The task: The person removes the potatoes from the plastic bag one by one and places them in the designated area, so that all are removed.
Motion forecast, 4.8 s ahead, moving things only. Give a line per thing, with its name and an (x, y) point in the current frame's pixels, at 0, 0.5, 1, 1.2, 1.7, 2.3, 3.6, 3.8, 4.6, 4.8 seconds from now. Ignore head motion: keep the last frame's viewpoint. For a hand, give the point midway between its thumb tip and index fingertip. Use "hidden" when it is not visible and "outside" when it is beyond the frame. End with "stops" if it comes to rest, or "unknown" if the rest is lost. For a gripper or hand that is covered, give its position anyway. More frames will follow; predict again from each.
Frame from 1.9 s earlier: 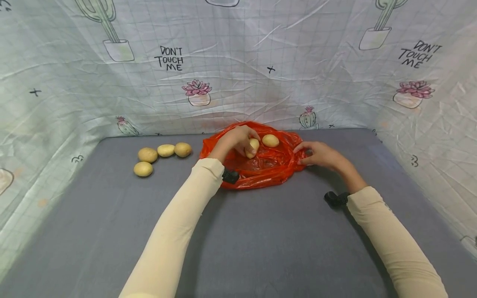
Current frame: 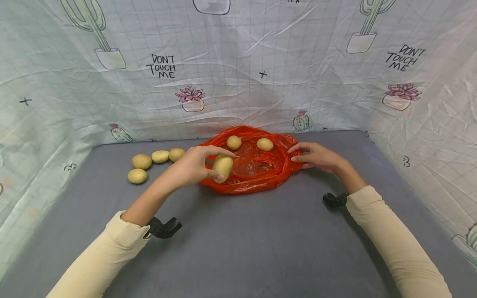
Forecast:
long yellow potato: (222, 168) (204, 176) (195, 177) (191, 176) (184, 177) (173, 177) (156, 171) stops
left hand: (227, 168) (208, 176) (198, 177) (195, 176) (188, 176) (178, 177) (161, 171) (161, 169) stops

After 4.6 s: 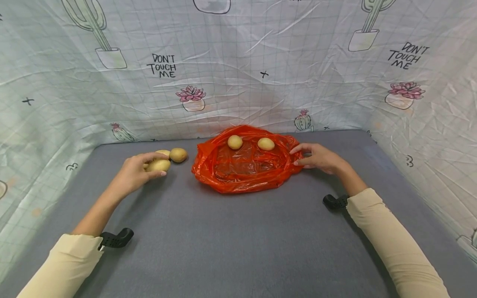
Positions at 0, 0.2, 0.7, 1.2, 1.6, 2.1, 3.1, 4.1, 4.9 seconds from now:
left hand: (165, 166) (164, 166) (164, 167) (164, 167) (165, 169) (165, 173) (170, 164) (209, 152) (235, 142)

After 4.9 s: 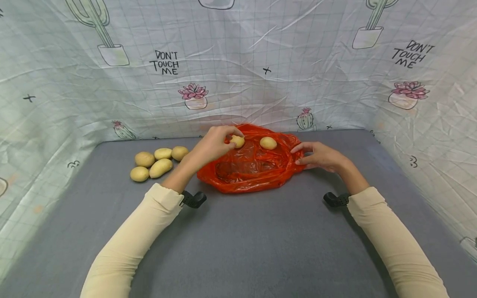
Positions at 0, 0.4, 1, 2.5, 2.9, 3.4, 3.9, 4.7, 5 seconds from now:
round yellow potato: (237, 141) (237, 141) (237, 141) (236, 139) (234, 139) (232, 144) (225, 149) (209, 152) (204, 154)
left hand: (238, 141) (241, 136) (241, 136) (238, 140) (236, 140) (234, 146) (227, 152) (211, 154) (207, 154)

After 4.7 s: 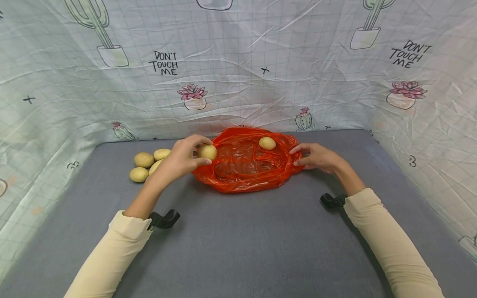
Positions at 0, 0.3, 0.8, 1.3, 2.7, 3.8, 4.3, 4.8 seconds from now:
round yellow potato: (208, 152) (203, 154) (197, 155) (192, 155) (176, 157) (174, 163) (174, 164) (176, 167)
left hand: (210, 154) (205, 154) (198, 156) (193, 156) (178, 158) (175, 163) (175, 164) (178, 168)

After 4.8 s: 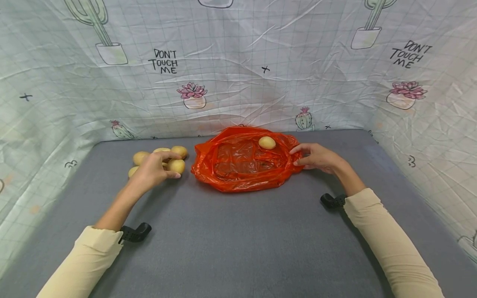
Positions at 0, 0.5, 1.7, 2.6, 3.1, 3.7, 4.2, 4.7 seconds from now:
left hand: (178, 167) (180, 168) (176, 167) (198, 153) (215, 152) (236, 150) (247, 148) (256, 147)

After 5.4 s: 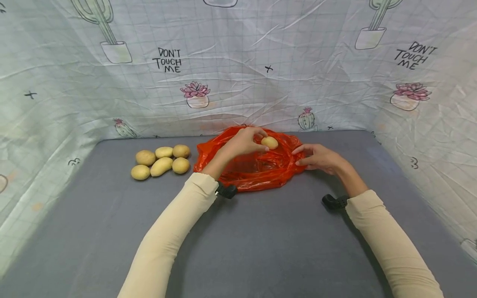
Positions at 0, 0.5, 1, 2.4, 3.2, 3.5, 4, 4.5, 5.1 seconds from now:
oval yellow potato: (269, 142) (269, 142) (269, 142) (268, 139) (264, 137) (264, 139) (262, 140) (262, 143) (255, 147)

